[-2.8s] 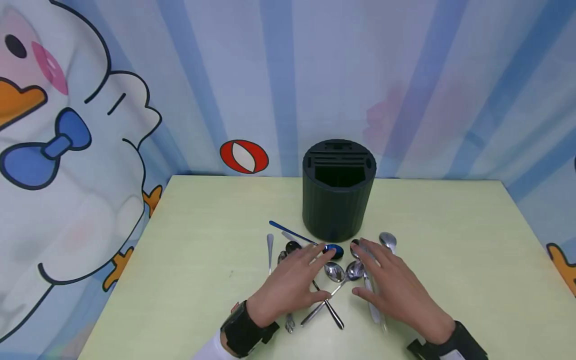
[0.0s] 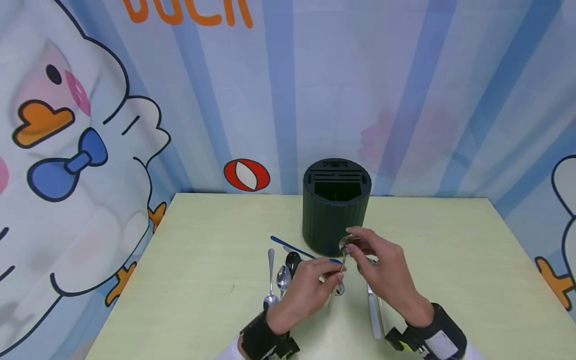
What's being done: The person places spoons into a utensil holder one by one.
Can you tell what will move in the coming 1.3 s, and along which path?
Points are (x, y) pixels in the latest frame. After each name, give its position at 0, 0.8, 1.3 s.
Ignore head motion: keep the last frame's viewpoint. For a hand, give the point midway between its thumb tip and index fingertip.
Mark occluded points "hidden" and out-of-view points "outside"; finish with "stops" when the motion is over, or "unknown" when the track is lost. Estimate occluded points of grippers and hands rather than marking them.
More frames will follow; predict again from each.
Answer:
plain silver spoon: (342, 266) (339, 247) (342, 221)
left hand: (340, 266) (339, 241) (339, 216)
right hand: (344, 235) (337, 213) (339, 190)

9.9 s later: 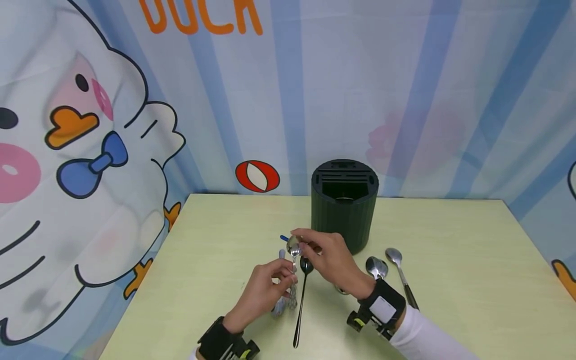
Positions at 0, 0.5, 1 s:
silver spoon with ornate handle: (293, 272) (308, 250) (331, 228)
left hand: (295, 269) (309, 246) (331, 225)
right hand: (295, 234) (307, 216) (333, 192)

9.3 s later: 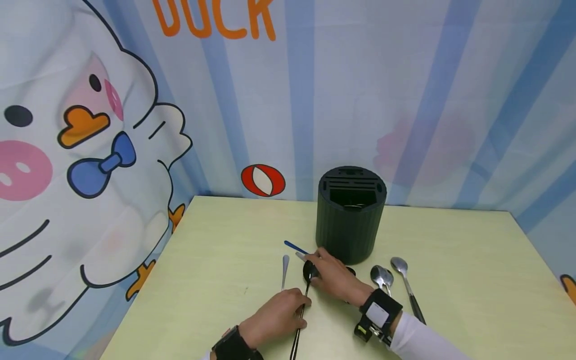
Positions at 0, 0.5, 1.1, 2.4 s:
long black spoon: (302, 309) (307, 307) (309, 291) (331, 215)
left hand: (308, 305) (310, 299) (309, 283) (330, 217)
right hand: (306, 261) (306, 252) (308, 241) (333, 179)

